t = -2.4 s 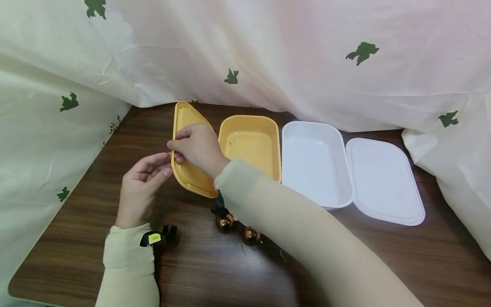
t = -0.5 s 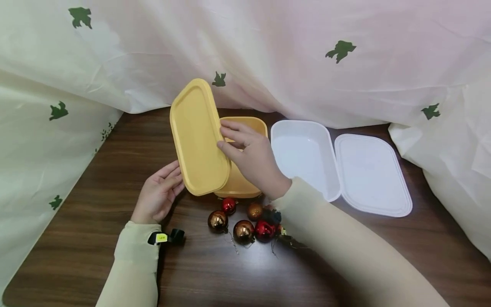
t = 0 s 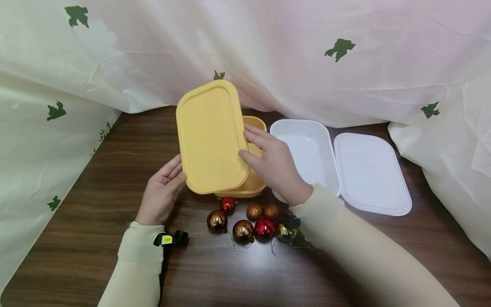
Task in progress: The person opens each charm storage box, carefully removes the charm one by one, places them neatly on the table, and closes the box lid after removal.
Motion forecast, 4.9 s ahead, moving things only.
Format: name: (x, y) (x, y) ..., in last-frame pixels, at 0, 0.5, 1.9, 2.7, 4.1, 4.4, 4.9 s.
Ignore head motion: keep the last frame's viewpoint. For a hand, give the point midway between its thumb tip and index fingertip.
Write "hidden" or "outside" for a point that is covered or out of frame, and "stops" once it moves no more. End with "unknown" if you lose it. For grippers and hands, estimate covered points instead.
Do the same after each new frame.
yellow box lid: (213, 137) (226, 143) (233, 151) (231, 154) stops
left hand: (185, 162) (195, 161) (203, 160) (203, 162) (200, 156) (213, 153) (260, 159)
right hand: (245, 140) (262, 151) (267, 162) (266, 162) (280, 160) (301, 164) (352, 171)

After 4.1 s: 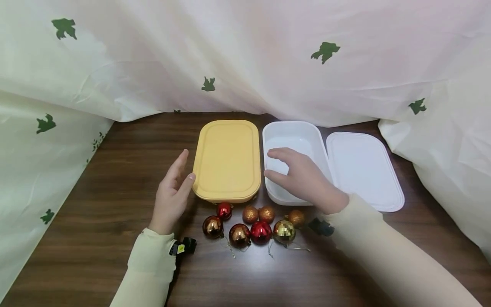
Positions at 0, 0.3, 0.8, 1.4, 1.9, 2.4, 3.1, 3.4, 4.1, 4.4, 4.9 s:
white box lid: (364, 171) (364, 171) (364, 171) (364, 171) (364, 171) (364, 171) (367, 171) (372, 165) (375, 159) (378, 159) (382, 150)
left hand: (193, 162) (204, 159) (251, 163) (329, 184) (374, 209) (363, 205) (360, 205) (359, 204) (366, 209) (384, 196) (418, 172)
right hand: (272, 163) (292, 165) (342, 171) (393, 186) (414, 190) (417, 193) (414, 197) unknown

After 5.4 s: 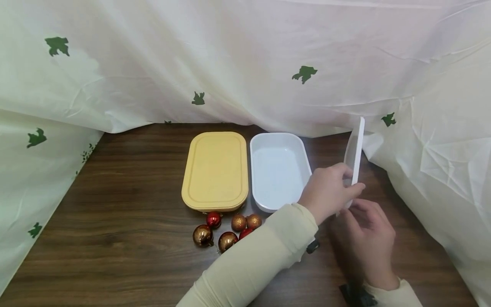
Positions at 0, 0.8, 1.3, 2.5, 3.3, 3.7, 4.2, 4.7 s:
white box lid: (354, 164) (337, 164) (334, 167) (290, 169) (281, 170) (281, 171) (285, 170) (285, 171)
left hand: (365, 184) (331, 173) (318, 170) (265, 191) (259, 185) (260, 185) (265, 185) (265, 187)
right hand: (354, 206) (372, 191) (367, 192) (329, 180) (317, 181) (317, 181) (324, 181) (324, 181)

